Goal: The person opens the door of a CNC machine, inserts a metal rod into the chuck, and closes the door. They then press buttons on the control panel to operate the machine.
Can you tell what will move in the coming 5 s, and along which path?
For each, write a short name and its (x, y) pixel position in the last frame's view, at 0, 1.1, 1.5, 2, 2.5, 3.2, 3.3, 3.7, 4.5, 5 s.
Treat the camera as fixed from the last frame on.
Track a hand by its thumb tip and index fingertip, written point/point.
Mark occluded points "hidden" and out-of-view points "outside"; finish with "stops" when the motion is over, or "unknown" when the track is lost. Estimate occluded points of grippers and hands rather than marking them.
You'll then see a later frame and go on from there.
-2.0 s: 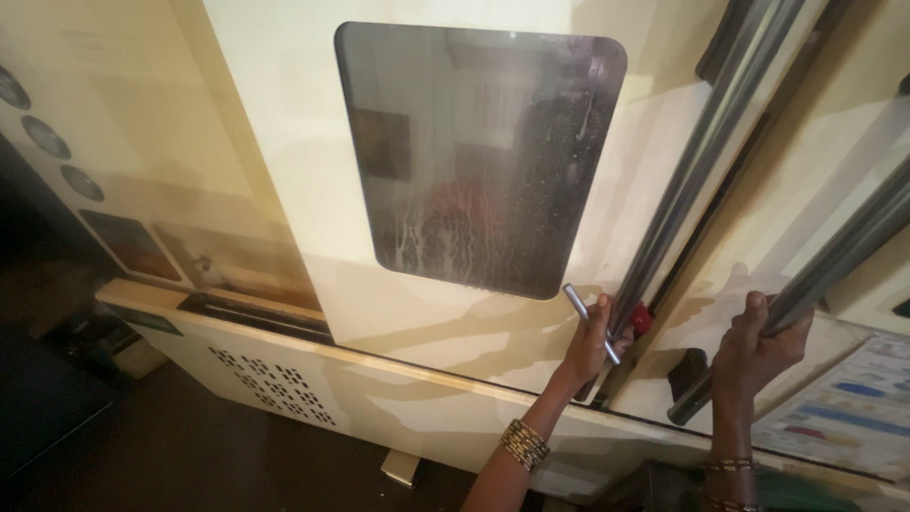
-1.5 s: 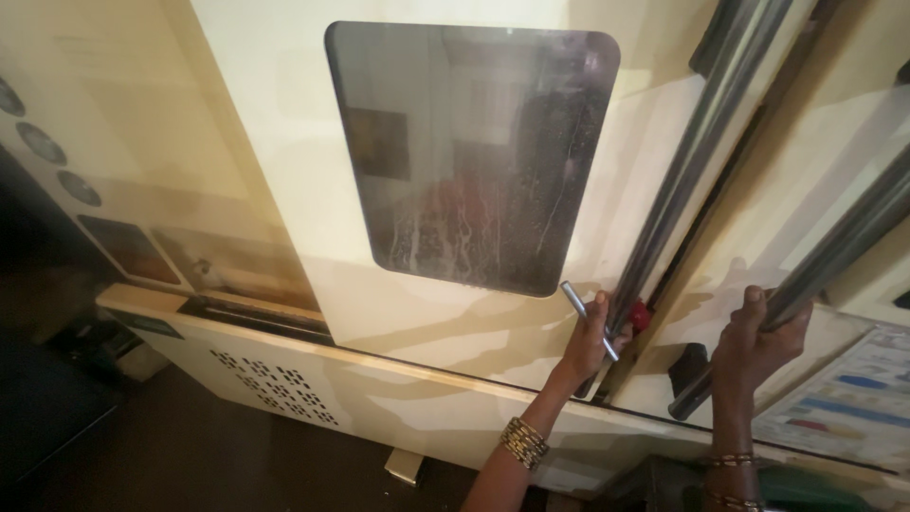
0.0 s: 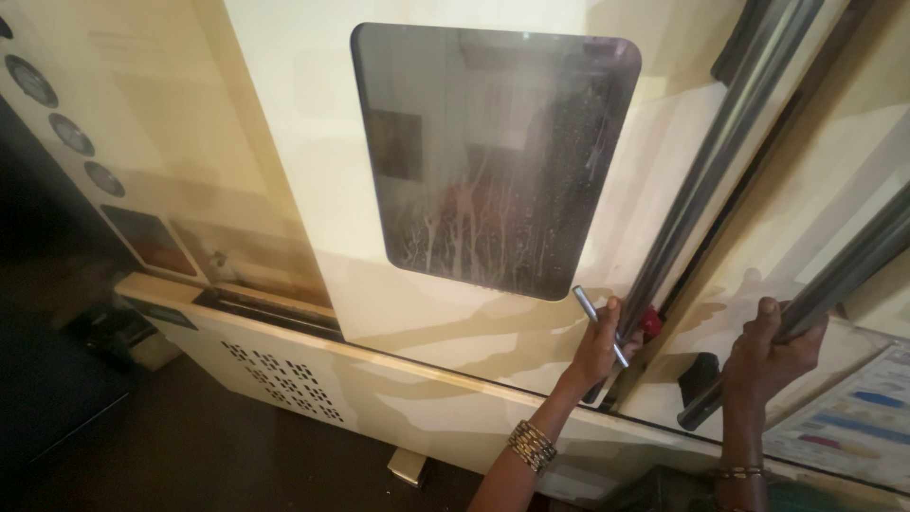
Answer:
cream sliding door with window: (488, 185) (428, 185) (358, 173) (359, 172) (413, 180) (465, 190) (470, 189) (472, 189) (429, 179) (387, 177)
short metal rod: (601, 327) (524, 319) (464, 307) (466, 308) (513, 321) (569, 336) (574, 335) (576, 334) (535, 326) (502, 325)
left hand: (611, 298)/(639, 324) (527, 295)/(560, 300) (461, 281)/(493, 278) (459, 279)/(493, 277) (515, 294)/(544, 294) (573, 309)/(605, 314) (575, 308)/(608, 313) (577, 304)/(611, 313) (537, 301)/(558, 293) (506, 302)/(498, 275)

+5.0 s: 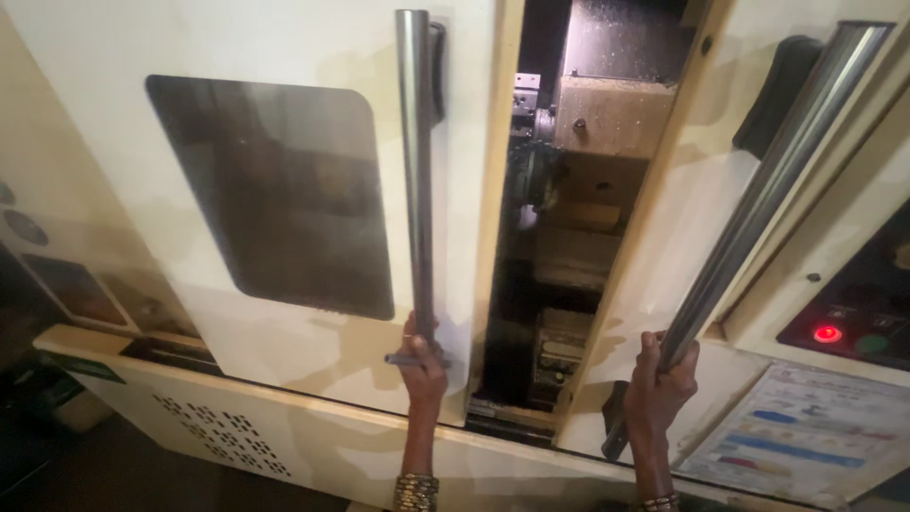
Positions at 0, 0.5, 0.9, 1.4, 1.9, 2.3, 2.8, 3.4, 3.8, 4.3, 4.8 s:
cream sliding door with window: (303, 218) (233, 215) (179, 196) (173, 171) (177, 182) (170, 176) stops
narrow cream sliding door with handle: (682, 263) (694, 275) (639, 301) (597, 300) stops
short metal rod: (418, 361) (338, 339) (281, 302) (246, 298) (242, 303) (235, 299) (231, 303) (229, 305) (232, 307) (239, 305) (244, 305)
thin metal rod workpiece: hidden hidden (409, 228) (434, 224) (449, 223) (451, 227) (452, 228) (464, 225) (470, 227) stops
left hand: (419, 337)/(415, 311) (341, 306)/(375, 300) (277, 269)/(322, 266) (243, 270)/(279, 261) (236, 274)/(264, 262) (232, 272)/(261, 263) (226, 275)/(255, 261) (227, 275)/(257, 264) (228, 276)/(257, 264) (233, 275)/(265, 267) (239, 276)/(274, 270)
right hand: (649, 334)/(656, 342) (664, 349)/(669, 356) (642, 387)/(677, 386) (458, 281)/(459, 277) (467, 233)/(462, 234) (462, 234)/(460, 236) (461, 227)/(459, 229) (460, 226)/(465, 232) (476, 229)/(478, 229) stops

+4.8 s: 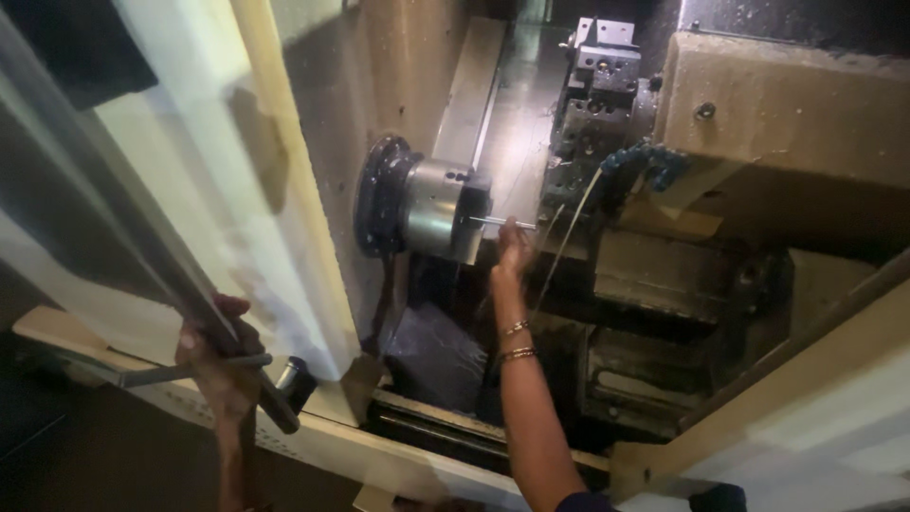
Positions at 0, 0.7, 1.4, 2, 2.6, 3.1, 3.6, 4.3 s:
cream sliding door with window: (92, 192) (92, 192) (92, 192) (300, 252) (421, 287) (441, 311) (453, 329) (449, 364)
narrow cream sliding door with handle: (810, 405) (810, 405) (810, 405) (810, 405) outside outside outside (909, 392)
short metal rod: (195, 370) (188, 371) (271, 357) (396, 412) (562, 460) (579, 469) (581, 472) (587, 469)
thin metal rod workpiece: (503, 222) (524, 224) (524, 224) (524, 224) hidden hidden hidden hidden
left hand: (183, 334)/(241, 307) (176, 342)/(240, 317) (230, 338)/(282, 310) (391, 374)/(434, 354) (570, 430)/(608, 419) (586, 440)/(629, 436) (587, 440)/(629, 435) (589, 431)/(629, 427)
right hand: (512, 221)/(511, 219) (506, 242)/(506, 241) outside outside outside/(771, 499) (816, 511)/(740, 488) (763, 501)/(728, 471) (756, 499)/(729, 480)

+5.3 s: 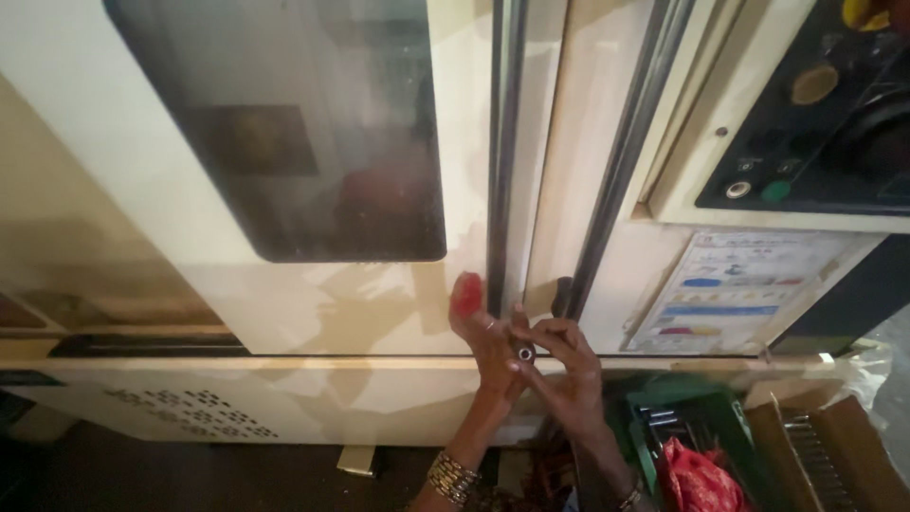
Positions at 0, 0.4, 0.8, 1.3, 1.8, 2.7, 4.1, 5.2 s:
short metal rod: (525, 351) (589, 321) (649, 301) (560, 256) (553, 270) (549, 277) stops
left hand: (527, 309)/(469, 285) (544, 338)/(496, 270) (525, 239)/(508, 213) (517, 232)/(516, 236) (517, 236)/(515, 241) (517, 245)/(516, 253) (516, 252)/(516, 256) (517, 254)/(517, 258)
right hand: (515, 363)/(520, 330) (612, 309)/(590, 308) (669, 310)/(650, 304) (605, 235)/(574, 246) (590, 243)/(564, 256) (587, 252)/(558, 265) (590, 249)/(560, 265) (597, 247)/(560, 265)

